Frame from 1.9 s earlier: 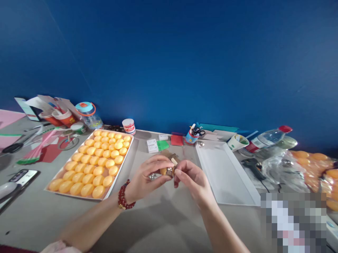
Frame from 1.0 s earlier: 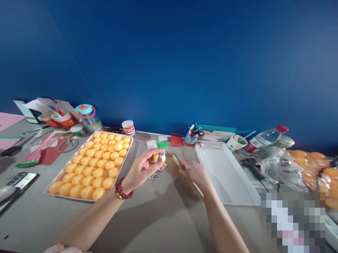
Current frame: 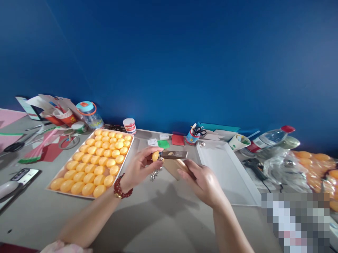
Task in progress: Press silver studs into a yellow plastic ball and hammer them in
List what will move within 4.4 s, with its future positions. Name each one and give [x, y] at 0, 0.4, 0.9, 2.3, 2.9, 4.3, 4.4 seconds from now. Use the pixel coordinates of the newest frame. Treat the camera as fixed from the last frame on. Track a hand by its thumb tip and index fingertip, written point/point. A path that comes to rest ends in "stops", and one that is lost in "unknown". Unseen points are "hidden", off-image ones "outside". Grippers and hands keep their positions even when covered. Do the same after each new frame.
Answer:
yellow plastic ball with silver studs: [157, 157] [159, 158] [168, 168] [163, 168] [163, 167] [156, 164] [156, 164]
wooden-handled hammer: [188, 171] [188, 170] [187, 181] [183, 184] [184, 184] [187, 179] [187, 178]
left hand: [161, 162]/[163, 150] [162, 162]/[164, 150] [170, 172]/[177, 160] [167, 172]/[171, 158] [168, 173]/[169, 158] [167, 169]/[166, 158] [167, 169]/[166, 158]
right hand: [181, 170]/[182, 172] [182, 168]/[184, 174] [173, 167]/[176, 165] [169, 172]/[172, 169] [174, 169]/[173, 169] [181, 175]/[178, 173] [181, 174]/[179, 172]

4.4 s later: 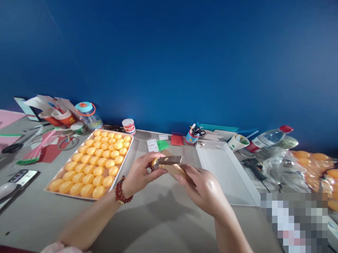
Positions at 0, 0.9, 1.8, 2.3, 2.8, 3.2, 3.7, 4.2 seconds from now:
yellow plastic ball with silver studs: [155, 164] [160, 162] [160, 186] [160, 191] stops
wooden-handled hammer: [186, 179] [193, 175] [186, 190] stops
left hand: [166, 170]/[165, 158] [158, 156]/[165, 155] [158, 178]/[164, 182] [158, 182]/[164, 189] [158, 186]/[163, 191] [158, 188]/[162, 192] [157, 185]/[163, 190] [157, 186]/[162, 188]
right hand: [180, 175]/[178, 173] [182, 157]/[180, 157] [161, 195]/[162, 175] [157, 196]/[156, 185] [156, 198]/[156, 186] stops

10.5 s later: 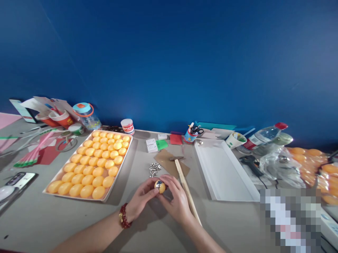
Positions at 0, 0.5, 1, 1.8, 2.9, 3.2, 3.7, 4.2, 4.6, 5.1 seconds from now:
yellow plastic ball with silver studs: [160, 187] [160, 188] [160, 188] [158, 186] [157, 184] [147, 172] [144, 178] [150, 180] [152, 179] [154, 181]
left hand: [158, 189]/[162, 182] [156, 187]/[161, 184] [156, 187]/[160, 183] [158, 190]/[159, 180] [155, 185]/[157, 177] [143, 170]/[147, 166] [141, 170]/[149, 177] [147, 176]/[152, 175] [148, 176]/[153, 172] [152, 182]/[155, 175]
right hand: [160, 192]/[159, 180] [159, 194]/[159, 181] [157, 194]/[160, 178] [163, 192]/[159, 181] [162, 191]/[161, 178] [168, 185]/[164, 180] [159, 172]/[157, 173] [160, 174]/[158, 175] [161, 174]/[161, 173] [163, 176]/[166, 177]

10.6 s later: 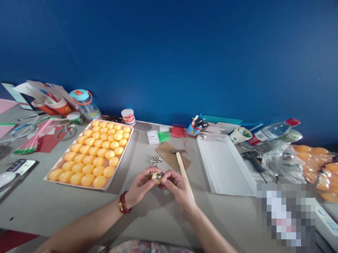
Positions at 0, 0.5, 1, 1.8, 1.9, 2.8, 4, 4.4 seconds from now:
right hand: [163, 178]/[164, 181] [164, 179]/[165, 182] [163, 178]/[164, 182] [163, 179]/[164, 183] [163, 179]/[164, 183] [162, 180]/[164, 184] [167, 178]/[167, 183] [179, 169]/[181, 167]

